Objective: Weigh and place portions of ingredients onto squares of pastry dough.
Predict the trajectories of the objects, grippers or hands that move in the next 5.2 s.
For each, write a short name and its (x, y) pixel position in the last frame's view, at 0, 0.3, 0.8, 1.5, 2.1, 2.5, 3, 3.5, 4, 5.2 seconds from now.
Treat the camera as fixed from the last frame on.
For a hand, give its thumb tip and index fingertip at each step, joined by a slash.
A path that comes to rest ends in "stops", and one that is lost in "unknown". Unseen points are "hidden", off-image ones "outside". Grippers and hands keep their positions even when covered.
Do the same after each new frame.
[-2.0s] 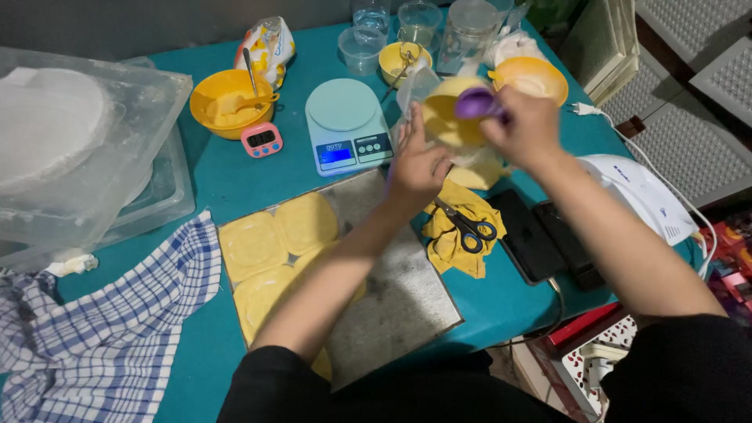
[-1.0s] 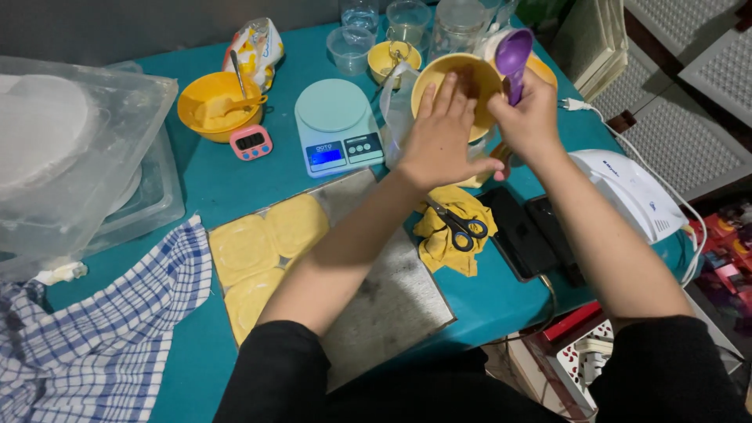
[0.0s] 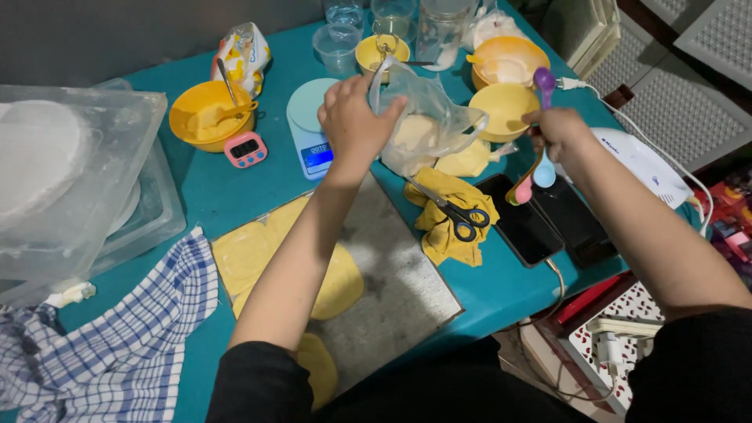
small pale yellow bowl: (503, 112) (503, 121) (518, 146) stops
set of colorful measuring spoons: (541, 139) (534, 153) (506, 100) (493, 81) (472, 100) (473, 77) (470, 69) (458, 86) (458, 105) (435, 110)
clear plastic bag of sugar: (421, 123) (420, 127) (419, 130) (420, 130) (417, 131) (426, 132) (421, 144) (417, 150) (420, 152) (403, 159)
left hand: (402, 101)/(373, 73) (396, 89)/(384, 91) (411, 55)/(408, 52) (447, 66)/(449, 92) (434, 86)/(447, 74) (428, 107)/(419, 105) (403, 178)/(395, 183) (408, 106)/(416, 94) (427, 114)/(425, 97) (420, 124)/(412, 106)
right hand: (524, 116)/(528, 123) (518, 124)/(526, 135) (486, 81)/(500, 76) (457, 63)/(453, 59) (453, 67)/(446, 77) (455, 62)/(454, 67) (467, 74)/(473, 74) (443, 91)/(454, 90) (439, 109)/(443, 107) (411, 109)/(424, 93)

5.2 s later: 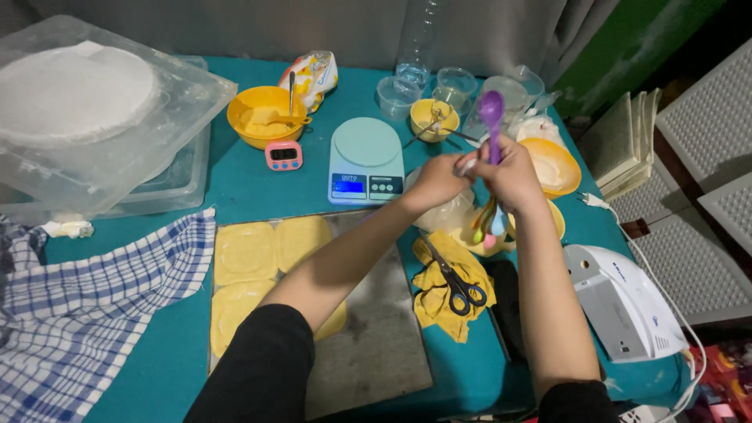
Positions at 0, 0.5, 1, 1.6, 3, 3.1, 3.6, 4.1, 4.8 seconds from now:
set of colorful measuring spoons: (492, 170) (496, 173) (501, 187) (496, 183) (572, 210) (567, 208) (557, 226) stops
clear plastic bag of sugar: (444, 204) (442, 207) (441, 203) (450, 211) (474, 196) stops
left hand: (470, 179)/(468, 162) (464, 160)/(464, 164) (462, 174)/(469, 174) (474, 192)/(477, 187) (206, 246)/(191, 231) (205, 245)/(193, 229) (211, 241)/(201, 223) (203, 238)/(194, 219) (210, 241)/(199, 222)
right hand: (472, 163)/(488, 154) (472, 179)/(488, 174) (482, 172)/(488, 171) (482, 164)/(493, 160) (593, 134)/(598, 146) (591, 142)/(594, 154) (569, 210)/(576, 210) (478, 236)/(475, 222) (438, 220)/(421, 189)

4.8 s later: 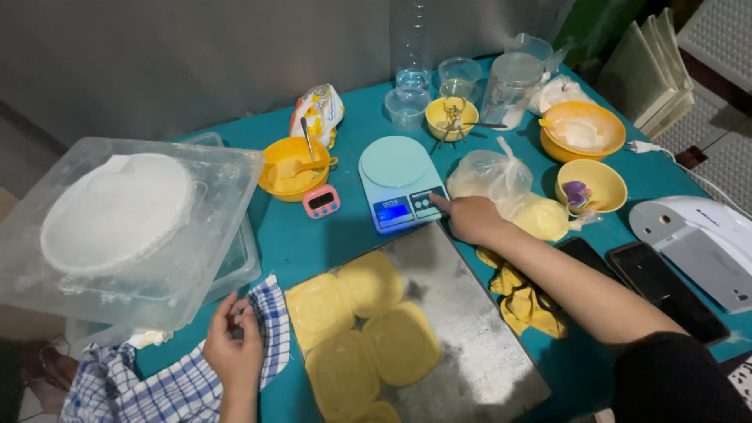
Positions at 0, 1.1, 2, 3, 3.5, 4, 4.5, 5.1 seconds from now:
black-handled scissors: hidden hidden (534, 233) (522, 194) (537, 194) (548, 199) stops
large translucent plastic lid: (129, 227) (129, 227) (129, 227) (129, 227) (129, 227) (129, 227) (129, 227) (148, 221)
left hand: (247, 308)/(232, 293) (238, 308)/(225, 294) (239, 310)/(225, 298) (227, 306)/(212, 300) (237, 309)/(224, 295) (228, 314)/(216, 301) (238, 310)/(226, 299) (164, 302)/(165, 281)
right hand: (457, 220)/(432, 195) (490, 245)/(473, 205) (538, 251)/(537, 223) (525, 226)/(529, 193) (522, 211)/(541, 193) (485, 239)/(487, 220) (491, 234)/(488, 222) (494, 231)/(492, 223)

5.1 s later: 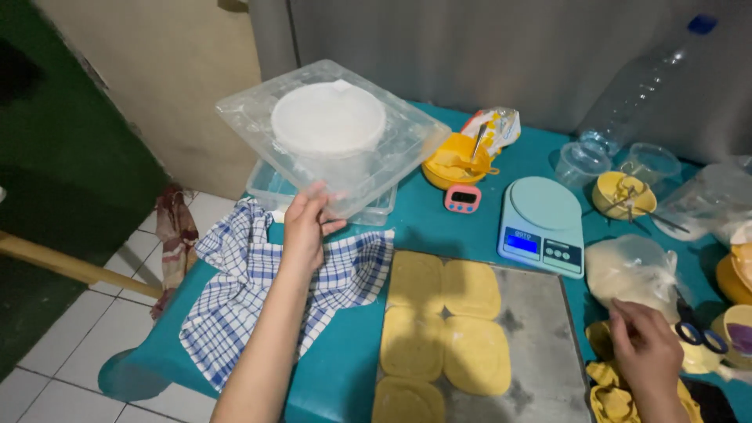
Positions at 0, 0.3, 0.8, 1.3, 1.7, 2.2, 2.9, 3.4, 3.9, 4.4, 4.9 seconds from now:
large translucent plastic lid: (331, 135) (388, 103) (548, 163) (548, 198) (417, 127) (349, 137) stops
left hand: (320, 195)/(325, 182) (355, 215)/(360, 193) (439, 266)/(453, 248) (443, 268)/(456, 251) (350, 198)/(356, 175) (311, 174)/(318, 161) (323, 196)/(368, 192) (330, 195)/(371, 194) stops
right hand: (615, 313)/(618, 305) (616, 315)/(620, 303) (657, 324)/(623, 316) (738, 332)/(645, 299) (716, 316)/(637, 297) (604, 310)/(603, 301) (467, 393)/(480, 329) (489, 359)/(489, 348) (487, 354)/(490, 352) (495, 369)/(481, 349) (499, 374)/(485, 351)

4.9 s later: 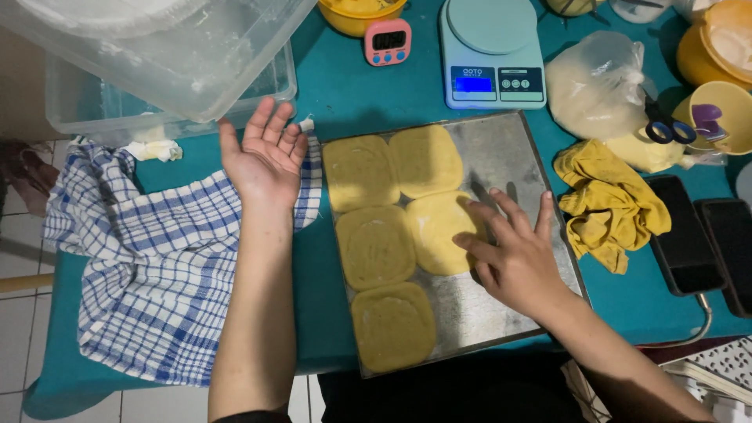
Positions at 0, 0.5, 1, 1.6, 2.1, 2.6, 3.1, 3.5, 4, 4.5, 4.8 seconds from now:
large translucent plastic lid: (153, 31) (153, 31) (153, 31) (153, 31) (153, 31) (153, 31) (153, 31) (153, 31) (159, 2) outside outside
left hand: (218, 122)/(271, 101) (217, 122)/(267, 101) (219, 121)/(270, 99) (216, 130)/(267, 113) (220, 135)/(265, 124) (229, 139)/(268, 129) (253, 133)/(280, 127) (276, 132)/(295, 138) (288, 133)/(305, 134) (293, 127)/(313, 132) (292, 125)/(310, 129)
right hand: (479, 261)/(461, 244) (436, 266)/(433, 213) (434, 297)/(430, 236) (453, 323)/(443, 263) (462, 325)/(445, 267) (536, 252)/(548, 198) (312, 135)/(283, 40) (120, 19)/outside outside outside outside

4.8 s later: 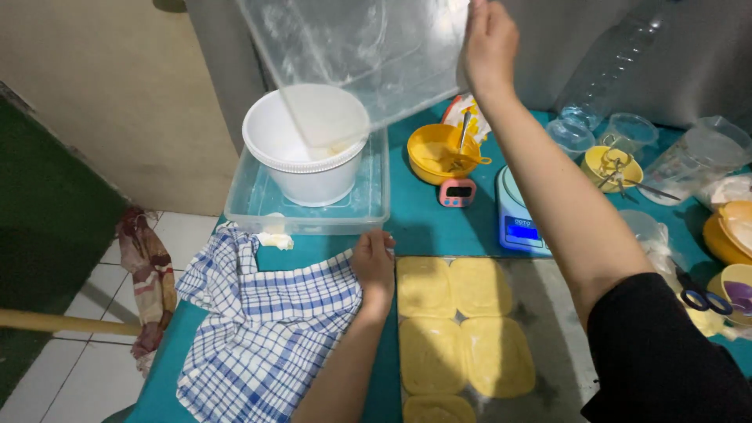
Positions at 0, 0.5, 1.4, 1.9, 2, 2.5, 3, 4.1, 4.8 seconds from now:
large translucent plastic lid: (358, 47) (347, 38) (314, 125) (329, 133) stops
left hand: (374, 231)/(387, 236) (376, 229)/(390, 237) (371, 229)/(384, 236) (334, 234)/(349, 236) (329, 234)/(341, 235) (343, 233)/(345, 233) (345, 238)/(337, 233) (278, 302)/(270, 298) (322, 297)/(313, 292)
right hand: outside/(474, 23) (458, 3)/(458, 25) (436, 125)/(414, 142) (332, 254)/(327, 241) (309, 252)/(302, 244) (353, 235)/(357, 247) (342, 235)/(341, 240) (259, 258)/(264, 256) (244, 266)/(246, 259)

